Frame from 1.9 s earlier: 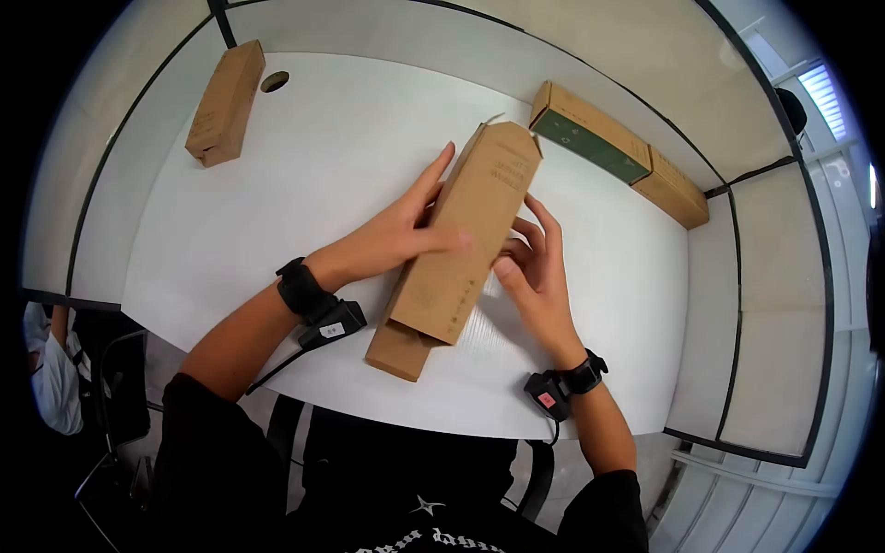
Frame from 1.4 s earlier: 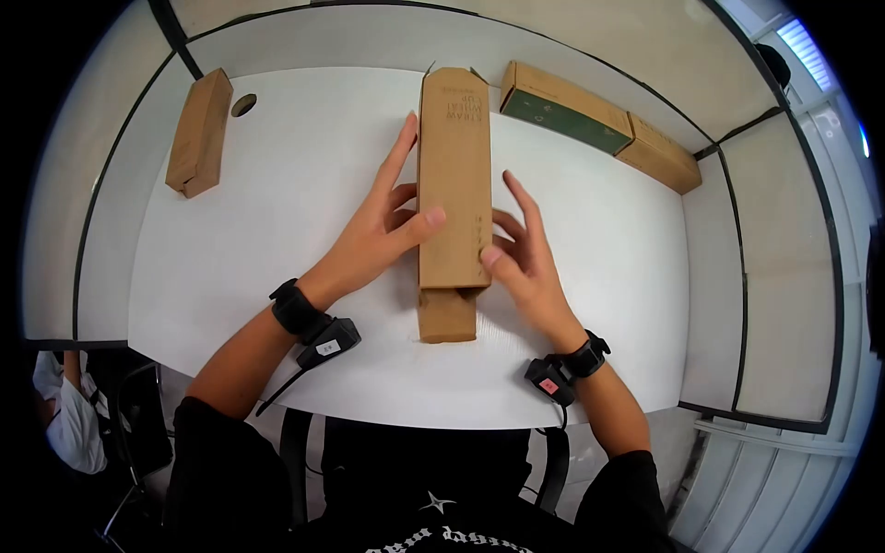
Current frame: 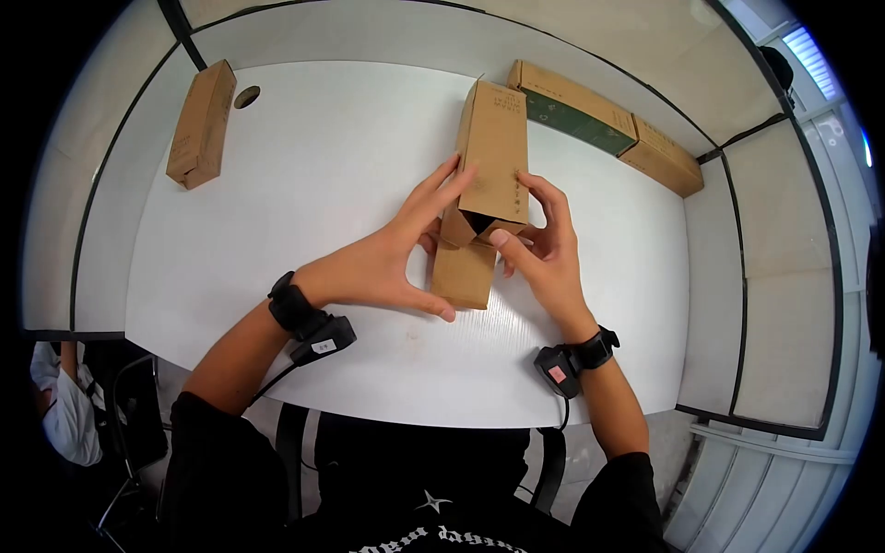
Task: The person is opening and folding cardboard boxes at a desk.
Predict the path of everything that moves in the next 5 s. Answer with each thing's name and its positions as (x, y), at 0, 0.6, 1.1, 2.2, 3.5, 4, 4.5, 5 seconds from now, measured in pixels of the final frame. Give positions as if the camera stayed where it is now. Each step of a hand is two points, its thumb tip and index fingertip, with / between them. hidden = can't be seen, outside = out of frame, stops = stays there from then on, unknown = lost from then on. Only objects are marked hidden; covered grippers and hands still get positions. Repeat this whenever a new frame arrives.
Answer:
brown and green cardboard cup box: (489, 173) (483, 162) (478, 161) (455, 145) (438, 210) (446, 192) (466, 185) (471, 173)
left hand: (453, 318)/(472, 163) (464, 257)/(461, 166) (460, 230)/(440, 156) (434, 191)/(418, 135) (411, 161)/(406, 130) (421, 182)/(422, 140) (462, 299)/(470, 168) (447, 248)/(480, 200)
right hand: (495, 235)/(518, 178) (496, 238)/(511, 176) (492, 240)/(502, 180) (495, 245)/(495, 196) (468, 283)/(470, 226) (473, 272)/(511, 165) (466, 292)/(493, 175) (476, 271)/(501, 177)

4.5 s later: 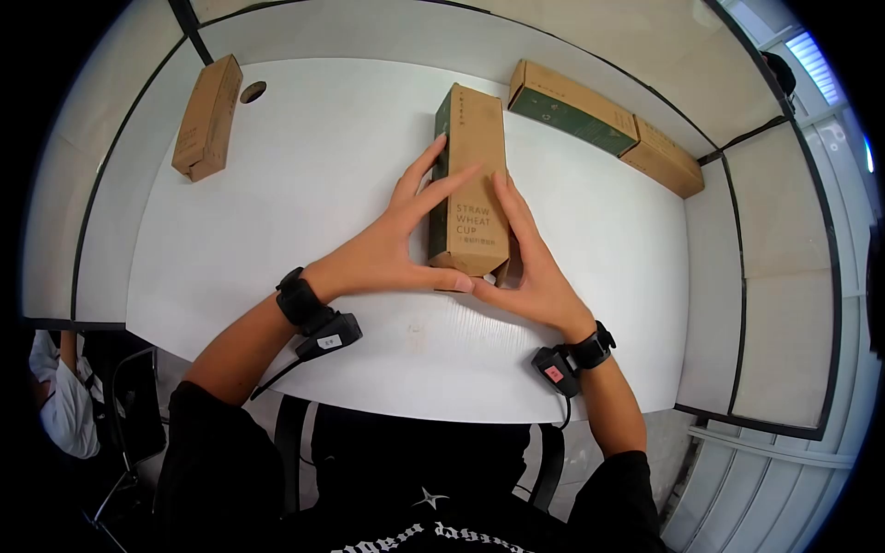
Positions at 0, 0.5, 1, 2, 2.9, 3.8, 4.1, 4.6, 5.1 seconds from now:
brown and green cardboard cup box: (470, 180) (475, 169) (486, 155) (480, 157) (479, 161) (472, 160) stops
left hand: (464, 292)/(474, 164) (450, 241)/(483, 195) (442, 209)/(468, 185) (451, 206)/(447, 192) (448, 224)/(463, 193) (458, 245)/(480, 209) (454, 241)/(475, 204) (460, 249)/(482, 206) (445, 232)/(472, 202)
right hand: (468, 285)/(497, 171) (478, 264)/(504, 174) (504, 228)/(510, 177) (473, 258)/(499, 180) (490, 245)/(505, 185) (489, 242)/(498, 188) (486, 244)/(495, 189) (483, 246)/(496, 192) (480, 249)/(492, 190)

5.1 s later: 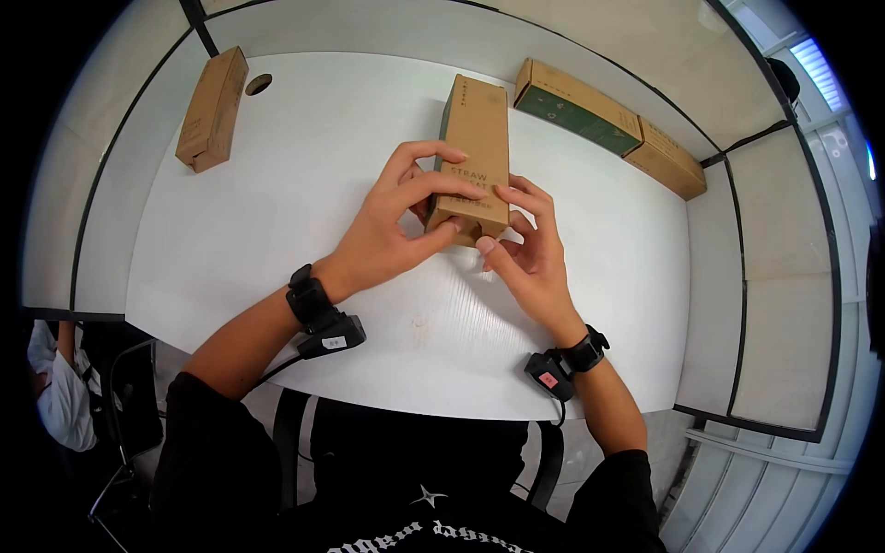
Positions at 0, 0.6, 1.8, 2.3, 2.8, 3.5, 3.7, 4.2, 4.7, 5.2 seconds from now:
brown and green cardboard cup box: (473, 158) (468, 169) (474, 277) (472, 284) (473, 286) (475, 284) (476, 286) (490, 208) stops
left hand: (448, 227)/(475, 197) (432, 169)/(424, 130) (448, 187)/(473, 168) (446, 177)/(478, 165) (462, 216)/(485, 174) (458, 207)/(481, 163) (458, 216)/(486, 164) (422, 161)/(423, 139) (446, 339)/(450, 338) (451, 237)/(424, 152)
right hand: (482, 245)/(495, 186) (498, 237)/(503, 197) (485, 256)/(495, 179) (480, 258)/(478, 191) (483, 253)/(479, 192) (492, 240)/(479, 193) (492, 244)/(478, 197) (553, 192)/(540, 197) (512, 221)/(514, 163) (522, 211)/(515, 187)

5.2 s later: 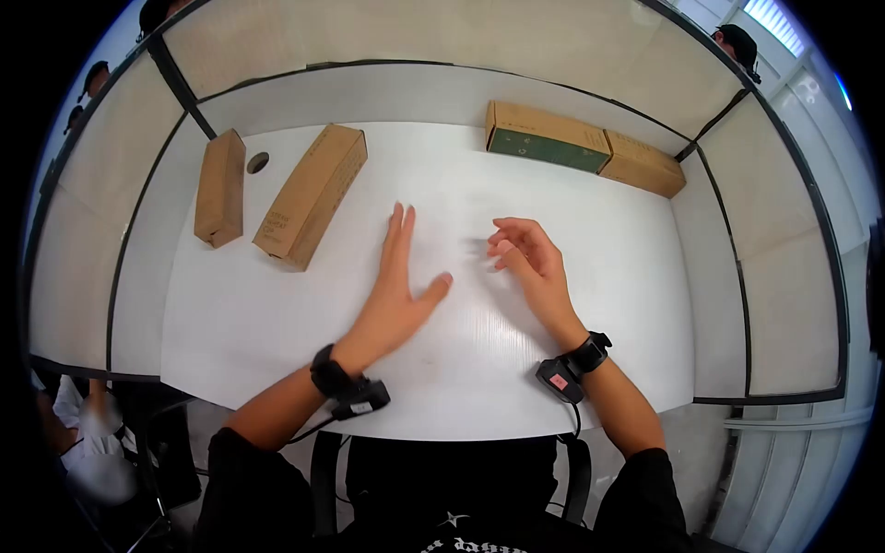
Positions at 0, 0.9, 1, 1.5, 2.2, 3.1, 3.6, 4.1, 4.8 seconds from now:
brown and green cardboard cup box: (311, 194) (220, 173) stops
brown and green cardboard cup box: (548, 137) (548, 137) (548, 137) (548, 137) (538, 157) (467, 199) (469, 222) (477, 255) (455, 276)
left hand: (445, 279)/(411, 210) (253, 186)/(232, 180) (251, 186)/(228, 177) (498, 130)/(454, 116) (520, 173)/(485, 144) (361, 165)/(391, 165) (453, 241)/(433, 178) (454, 247)/(441, 178) (403, 191)/(426, 196)
right hand: (503, 246)/(495, 225) (544, 221)/(529, 218) (543, 224)/(529, 220) (558, 222)/(545, 218) (586, 209)/(576, 202) (543, 213)/(527, 196) (493, 254)/(507, 198) (507, 250)/(494, 217) (487, 283)/(476, 229)

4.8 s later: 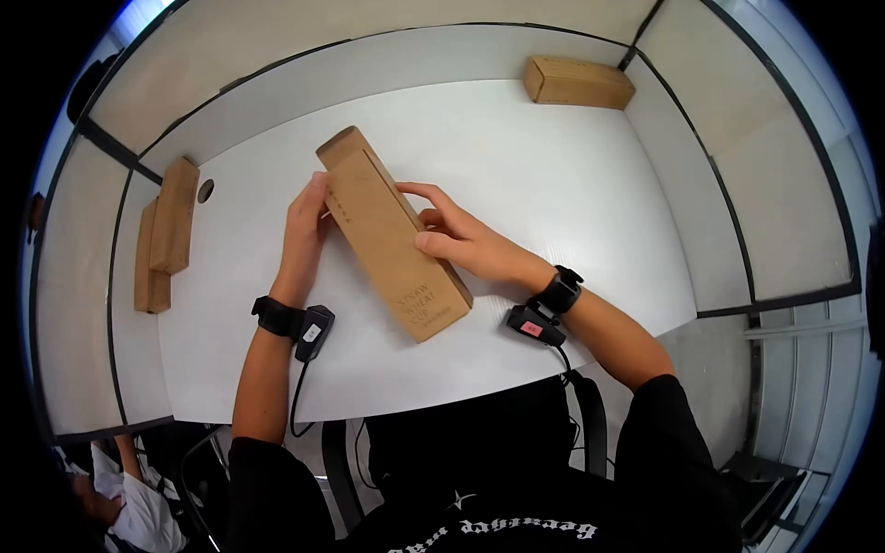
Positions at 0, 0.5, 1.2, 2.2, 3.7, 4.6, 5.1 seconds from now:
brown and green cardboard cup box: (396, 242) (401, 235) (396, 243) (378, 178) (390, 167) (398, 162) (389, 162)
left hand: (317, 176)/(349, 173) (319, 172)/(326, 182) (378, 229)/(383, 189) (351, 189)/(331, 151) (369, 218)/(386, 184) (359, 206)/(374, 164) (366, 206)/(367, 177)
right hand: (417, 240)/(399, 189) (420, 236)/(408, 181) (412, 232)/(419, 170) (401, 278)/(404, 163) (408, 229)/(415, 173) (410, 226)/(430, 161) (423, 215)/(423, 163)

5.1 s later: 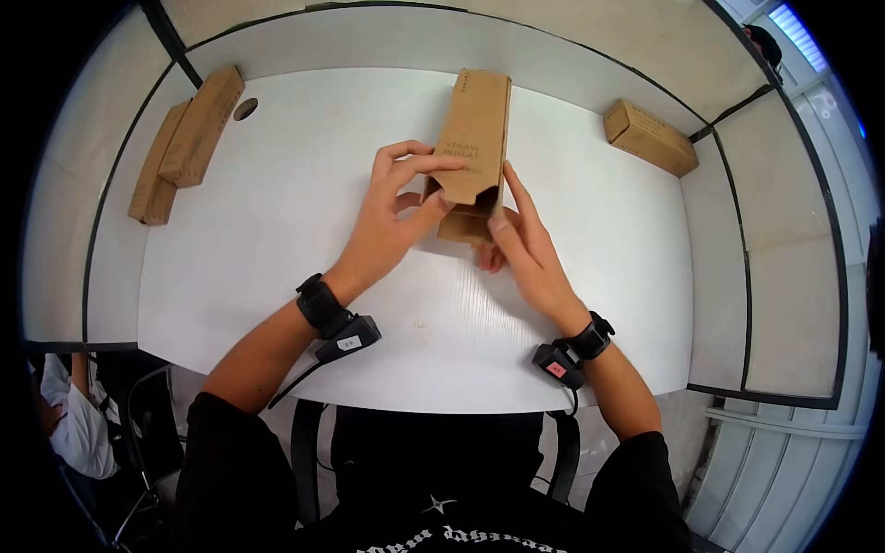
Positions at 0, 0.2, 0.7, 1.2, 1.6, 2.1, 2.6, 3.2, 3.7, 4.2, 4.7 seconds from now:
brown and green cardboard cup box: (472, 152) (472, 152) (464, 156) (458, 157) (453, 156) (465, 157) (470, 154) (471, 158) (475, 158) (470, 156) (467, 155)
left hand: (446, 193)/(454, 161) (445, 192)/(464, 172) (451, 199)/(465, 193) (441, 196)/(441, 201) (433, 188)/(435, 194) (442, 201)/(442, 206) (456, 215)/(467, 203) (473, 252)/(476, 176) (453, 240)/(475, 175) (454, 219)/(466, 177) (457, 227)/(467, 179)
right hand: (497, 221)/(508, 167) (508, 214)/(510, 166) (509, 205)/(498, 176) (496, 216)/(492, 186) (484, 234)/(490, 177) (474, 247)/(495, 173) (489, 228)/(502, 169) (520, 204)/(503, 183) (491, 234)/(500, 189) (488, 236)/(494, 189) (504, 218)/(495, 185)

